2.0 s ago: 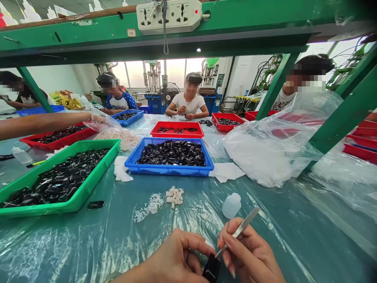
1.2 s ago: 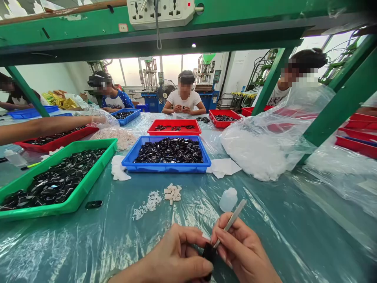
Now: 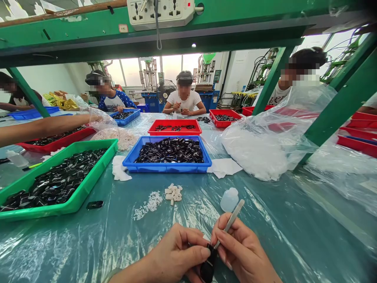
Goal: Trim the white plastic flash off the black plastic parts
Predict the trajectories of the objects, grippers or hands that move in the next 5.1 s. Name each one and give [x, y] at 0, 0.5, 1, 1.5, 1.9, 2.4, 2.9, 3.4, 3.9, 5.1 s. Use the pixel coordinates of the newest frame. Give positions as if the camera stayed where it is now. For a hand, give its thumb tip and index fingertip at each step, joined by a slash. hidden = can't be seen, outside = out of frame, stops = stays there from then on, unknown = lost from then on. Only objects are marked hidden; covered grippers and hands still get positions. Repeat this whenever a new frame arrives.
metal tweezers: [230, 223] [230, 224] [250, 219] [212, 233] [212, 239] stops
black plastic part: [208, 263] [209, 264] [207, 264] [208, 266] [210, 273] [210, 269] [209, 258] [206, 250] [205, 249] [208, 258]
small translucent squeeze bottle: [229, 200] [229, 200] [229, 200] [229, 200] [229, 200] [229, 200] [229, 200] [229, 200] [229, 200] [224, 227]
small white oval pad: [206, 238] [207, 239] [207, 242] [207, 244] [209, 250] [206, 246] [212, 243] [208, 243] hidden [209, 254]
left hand: [215, 253]/[216, 268] [216, 253]/[218, 265] [213, 254]/[214, 259] outside/[219, 267] [209, 281]/[224, 273] [213, 278]/[225, 271] [213, 272]/[221, 266] [211, 261]/[216, 255] [213, 262]/[217, 258] [213, 278]/[220, 270]
right hand: [215, 226]/[218, 232] [215, 226]/[218, 232] [233, 220]/[233, 223] [218, 244]/[220, 250] [218, 246]/[210, 249] [213, 245]/[206, 256] [217, 238]/[213, 244] [214, 243]/[209, 248] [212, 249]/[204, 249] [237, 224]/[218, 220]

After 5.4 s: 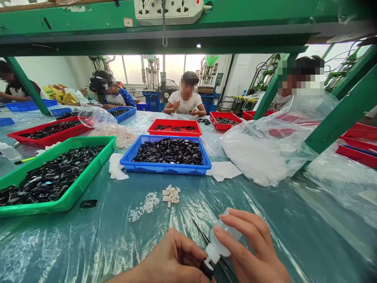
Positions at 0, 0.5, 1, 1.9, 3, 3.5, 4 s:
small translucent squeeze bottle: [224, 237] [224, 238] [226, 239] [225, 240] stops
left hand: outside/[217, 278] outside/[219, 282] outside/[215, 274] outside outside outside/[213, 277] outside/[210, 272]
right hand: [233, 236]/[216, 233] [233, 243]/[215, 235] [234, 241]/[218, 237] [234, 247]/[217, 239] [234, 246]/[217, 245] [234, 243]/[219, 245] [234, 245]/[217, 241]

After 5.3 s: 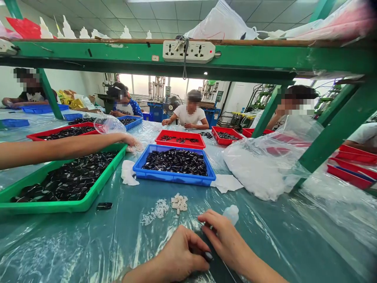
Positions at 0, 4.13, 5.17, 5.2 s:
left hand: [209, 270]/[214, 261] [213, 268]/[214, 268] [210, 258]/[208, 271] [210, 257]/[208, 270]
right hand: [206, 222]/[197, 224] [216, 259]/[209, 256] unknown

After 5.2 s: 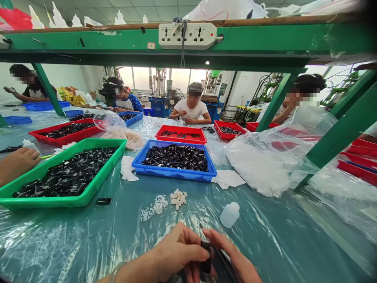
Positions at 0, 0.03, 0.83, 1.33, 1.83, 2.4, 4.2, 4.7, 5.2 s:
black plastic part: [206, 255] [205, 256] hidden hidden hidden [211, 267] [206, 255] stops
tiny white plastic piece: hidden hidden hidden hidden [190, 227] [204, 240] hidden hidden hidden

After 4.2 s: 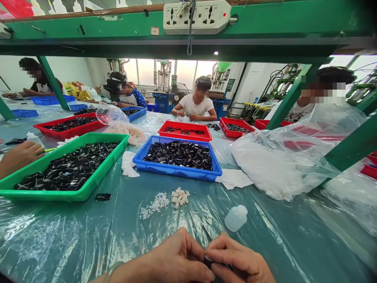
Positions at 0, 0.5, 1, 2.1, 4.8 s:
black plastic part: [209, 262] [207, 259] [208, 262] [208, 267] [201, 249]
left hand: [209, 277]/outside [208, 271]/[213, 280] [210, 273]/outside [212, 251]/[205, 277] [206, 253]/[201, 235]

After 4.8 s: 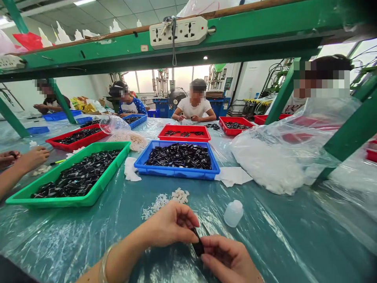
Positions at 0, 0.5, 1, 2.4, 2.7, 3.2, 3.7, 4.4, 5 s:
black plastic part: [197, 243] [198, 242] [196, 236] [206, 252] [207, 255] [208, 255] [209, 258] [207, 255] [205, 252]
small translucent squeeze bottle: [233, 213] [233, 213] [233, 213] [224, 229] [223, 231] [225, 233] [225, 233] [227, 230] [231, 212]
left hand: [200, 245]/[198, 230] [204, 229]/[198, 238] [202, 222]/[197, 231] [213, 272]/[209, 263] [212, 278]/[211, 267] [211, 277]/[212, 266] outside/[212, 272] [214, 276]/[214, 263] [211, 268]/[214, 257]

